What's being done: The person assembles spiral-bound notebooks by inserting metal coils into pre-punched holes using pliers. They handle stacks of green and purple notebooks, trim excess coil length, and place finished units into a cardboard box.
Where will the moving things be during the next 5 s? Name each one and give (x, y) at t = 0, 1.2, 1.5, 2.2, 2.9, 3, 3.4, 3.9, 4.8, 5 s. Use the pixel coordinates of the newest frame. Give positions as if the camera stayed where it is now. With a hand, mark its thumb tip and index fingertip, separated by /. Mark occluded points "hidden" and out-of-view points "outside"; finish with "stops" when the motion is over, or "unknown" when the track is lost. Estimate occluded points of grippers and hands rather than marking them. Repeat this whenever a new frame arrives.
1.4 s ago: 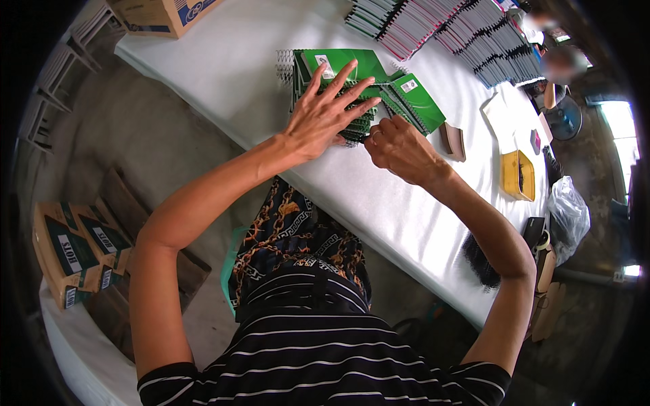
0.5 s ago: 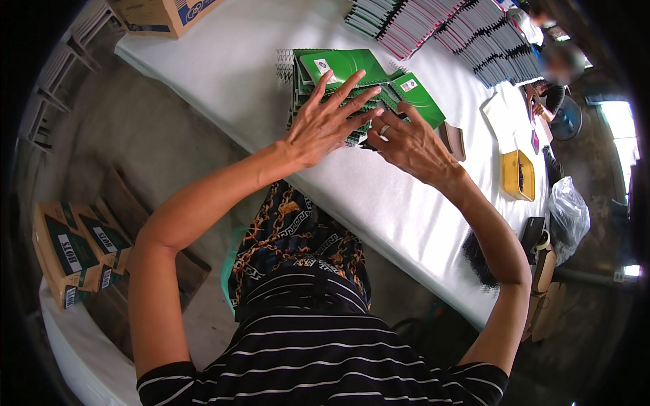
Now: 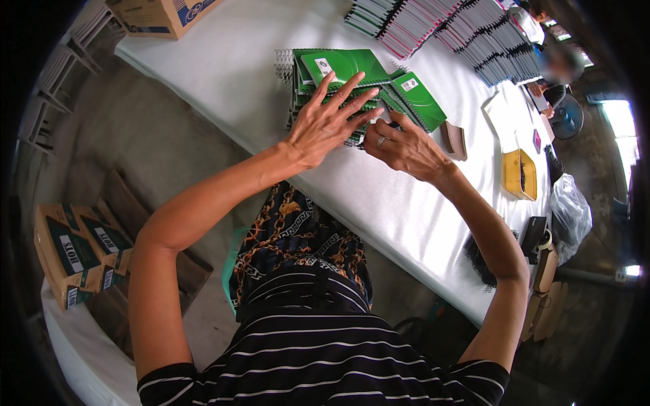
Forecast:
blue-handled cutting pliers: (365, 145) (404, 181) stops
large stack of green spiral notebooks: (333, 91) (332, 95) (334, 98) (340, 102) (340, 98) (336, 99) (355, 82) stops
small stack of green spiral notebooks: (415, 101) (415, 101) (415, 101) (405, 105) (395, 110) (404, 108) (460, 129) (438, 146) (368, 88) (365, 87)
left hand: (341, 141)/(381, 112) (311, 142)/(285, 113) (312, 105)/(315, 126) (336, 84)/(324, 79) (336, 82)/(324, 76) (324, 78)/(308, 73) (411, 115)/(385, 41) (433, 166)/(413, 99) (359, 70)/(324, 45) (338, 35)/(317, 21)
right hand: (385, 148)/(376, 141) (320, 38)/(333, 45) (319, 56)/(342, 81) (401, 103)/(416, 112) (396, 100)/(393, 111) (416, 95)/(407, 101) (477, 130)/(443, 101) (428, 169)/(429, 134) (381, 73)/(385, 84) (407, 90)/(428, 72)

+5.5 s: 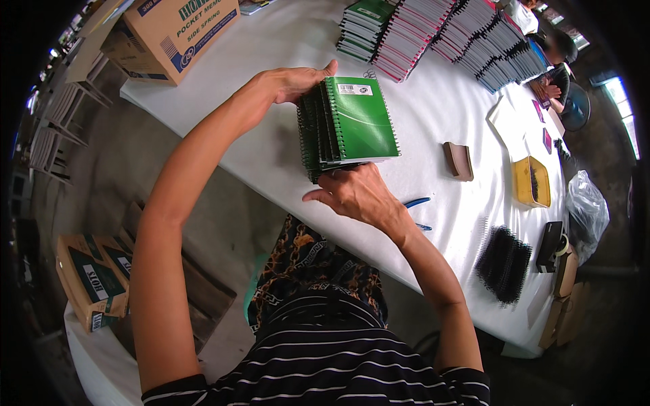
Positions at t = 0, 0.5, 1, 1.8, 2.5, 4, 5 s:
blue-handled cutting pliers: (415, 212) (415, 212) (415, 212) (415, 212) (413, 204) (380, 168) (380, 173)
large stack of green spiral notebooks: (340, 132) (343, 132) (342, 133) (324, 131) (320, 144) (304, 143) (304, 143)
small stack of green spiral notebooks: (360, 119) (343, 119) (342, 121) hidden hidden hidden hidden
left hand: (342, 61)/(339, 98) (308, 83)/(339, 101) (311, 98)/(332, 108) (314, 92)/(326, 110) (351, 151)/(345, 124) (362, 137)/(390, 128) (357, 136)/(385, 130)
right hand: (309, 198)/(329, 187) (389, 83)/(345, 104) (395, 120)/(345, 123) (270, 184)/(272, 139) (405, 223)/(406, 204) (377, 147)/(340, 184) (373, 156)/(345, 190)

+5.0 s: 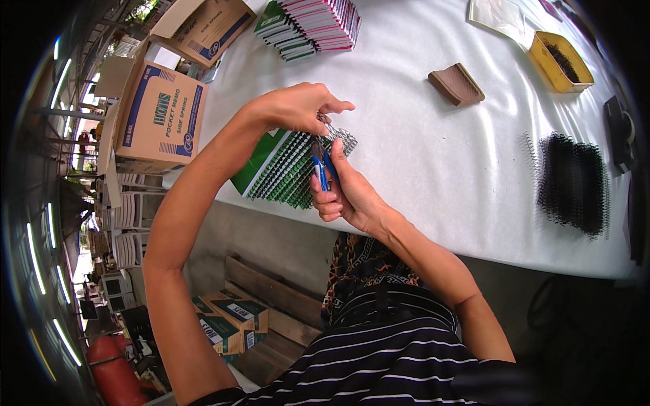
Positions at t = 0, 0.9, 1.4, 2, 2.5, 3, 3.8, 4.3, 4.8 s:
blue-handled cutting pliers: (322, 165) (333, 179) (341, 181) (343, 185) (342, 171) (344, 173) (351, 181) (348, 176) (354, 175)
left hand: (320, 132)/(351, 107) (323, 135)/(350, 115) (325, 139)/(347, 126) (333, 142)/(343, 129) (337, 142)/(344, 128) (338, 145)/(345, 133) (341, 144)/(346, 133) (342, 148)/(344, 132) (345, 149)/(347, 135)
right hand: (343, 142)/(320, 192) (353, 148)/(319, 195) (359, 148)/(324, 197) (359, 153)/(328, 199) (357, 146)/(336, 191) (360, 148)/(335, 191) (363, 149)/(337, 194) (361, 154)/(342, 196) (367, 151)/(348, 192)

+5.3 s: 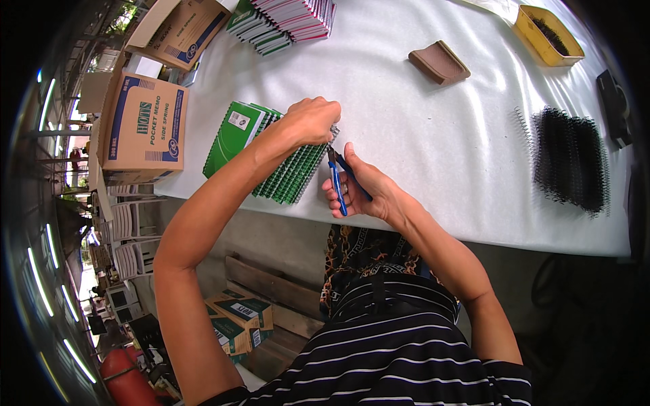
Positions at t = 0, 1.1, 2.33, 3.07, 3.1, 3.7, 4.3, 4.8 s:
blue-handled cutting pliers: (340, 177) (338, 171) (448, 139) (448, 139) (448, 139) (411, 141) (339, 120) (295, 157)
large stack of green spiral notebooks: (266, 154) (266, 154) (266, 154) (261, 155) (265, 142) (261, 133) (253, 140) (253, 140)
left hand: (327, 138)/(330, 121) (330, 137)/(327, 122) (265, 218)/(219, 206) (293, 199)/(267, 188) (293, 195)/(268, 182) (301, 162)/(241, 163) (308, 162)/(248, 163) (306, 162)/(243, 164)
right hand: (348, 143)/(328, 187) (347, 140)/(328, 179) (367, 143)/(373, 137) (507, 54)/(507, 47) (499, 84)/(494, 77) (436, 156)/(420, 128) (370, 119)/(358, 96) (341, 138)/(311, 128)

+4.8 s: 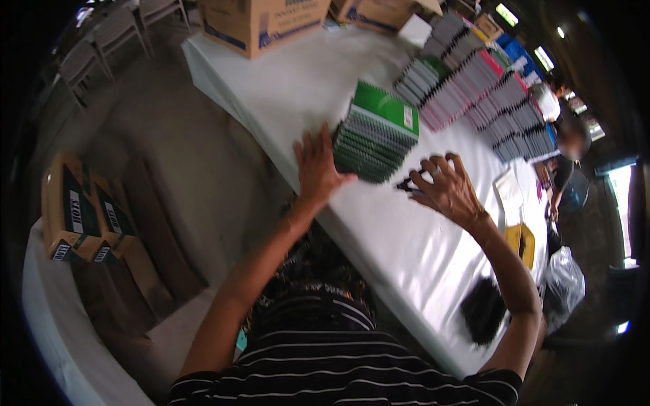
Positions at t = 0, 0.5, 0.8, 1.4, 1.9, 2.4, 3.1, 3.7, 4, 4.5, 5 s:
blue-handled cutting pliers: (414, 184) (398, 185) (389, 188) (400, 183) (409, 182) (404, 182) (402, 185) (407, 178) (404, 180) (409, 177) (412, 173)
left hand: (353, 176)/(323, 125) (354, 173)/(325, 122) (355, 173)/(325, 123) (360, 173)/(328, 123) (364, 170)/(330, 119) (368, 171)/(332, 121) (368, 169)/(332, 123) (368, 167)/(334, 119) (368, 167)/(332, 119) stops
right hand: (415, 196)/(416, 175) (409, 186)/(396, 179) (398, 197)/(401, 190) (410, 184)/(402, 180) (413, 191)/(411, 176) (417, 187)/(406, 182) (412, 190)/(413, 183) (417, 179)/(412, 176) (412, 189)/(418, 181) (420, 178)/(421, 174) (428, 172)/(416, 168)

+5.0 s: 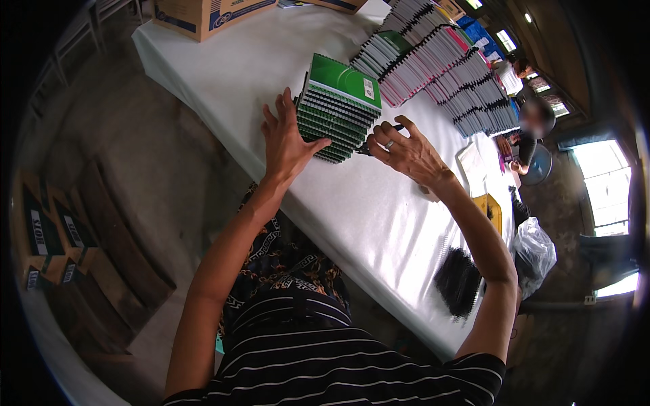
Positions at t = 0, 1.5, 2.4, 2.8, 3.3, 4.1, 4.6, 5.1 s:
blue-handled cutting pliers: (373, 146) (377, 145) (378, 144) (378, 139) (384, 130) (382, 128) (376, 130) (373, 132)
left hand: (325, 141)/(284, 91) (329, 135)/(287, 87) (328, 135)/(287, 87) (330, 135)/(288, 87) (333, 122)/(288, 70) (335, 124)/(290, 78) (327, 123)/(289, 76) (329, 124)/(290, 77)
right hand: (389, 145)/(375, 142) (387, 149)/(383, 139) (385, 150)/(385, 135) (391, 140)/(387, 138) (398, 132)/(390, 124) (397, 124)/(388, 123) (392, 127)/(385, 122) (391, 140)/(391, 136)

